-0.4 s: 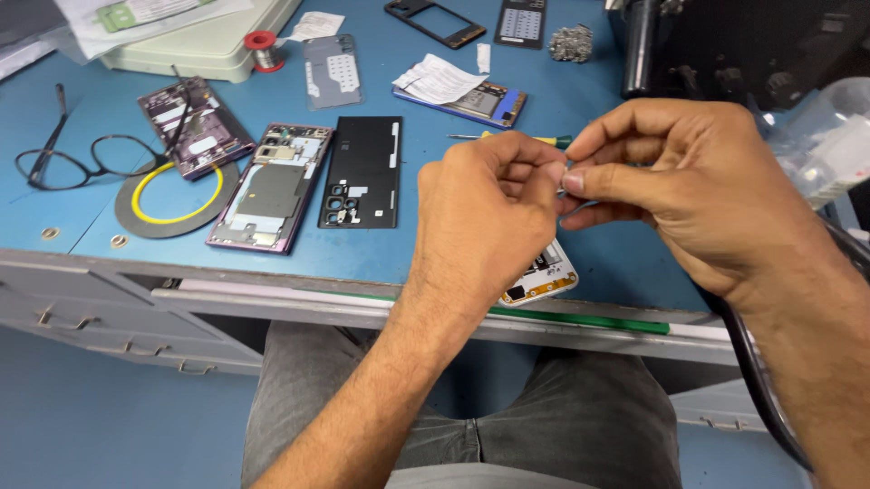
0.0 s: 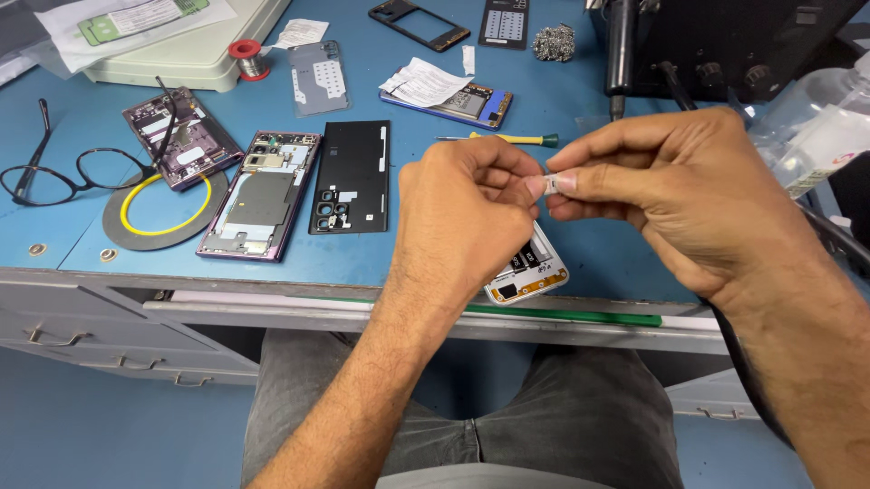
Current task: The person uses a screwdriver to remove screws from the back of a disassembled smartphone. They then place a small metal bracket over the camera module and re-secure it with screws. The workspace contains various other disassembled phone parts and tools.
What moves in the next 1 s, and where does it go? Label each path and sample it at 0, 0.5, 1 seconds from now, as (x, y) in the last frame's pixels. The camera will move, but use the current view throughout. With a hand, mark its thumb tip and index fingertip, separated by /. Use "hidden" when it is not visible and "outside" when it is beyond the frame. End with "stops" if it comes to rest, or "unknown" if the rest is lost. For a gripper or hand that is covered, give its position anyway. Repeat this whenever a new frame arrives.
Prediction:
small white-silver piece: (551, 183) (544, 187) (556, 201)
left hand: (538, 180)/(535, 174) (502, 183)/(499, 172) (521, 202)/(452, 188)
right hand: (566, 174)/(559, 163) (556, 178)/(559, 167) (570, 194)/(580, 169)

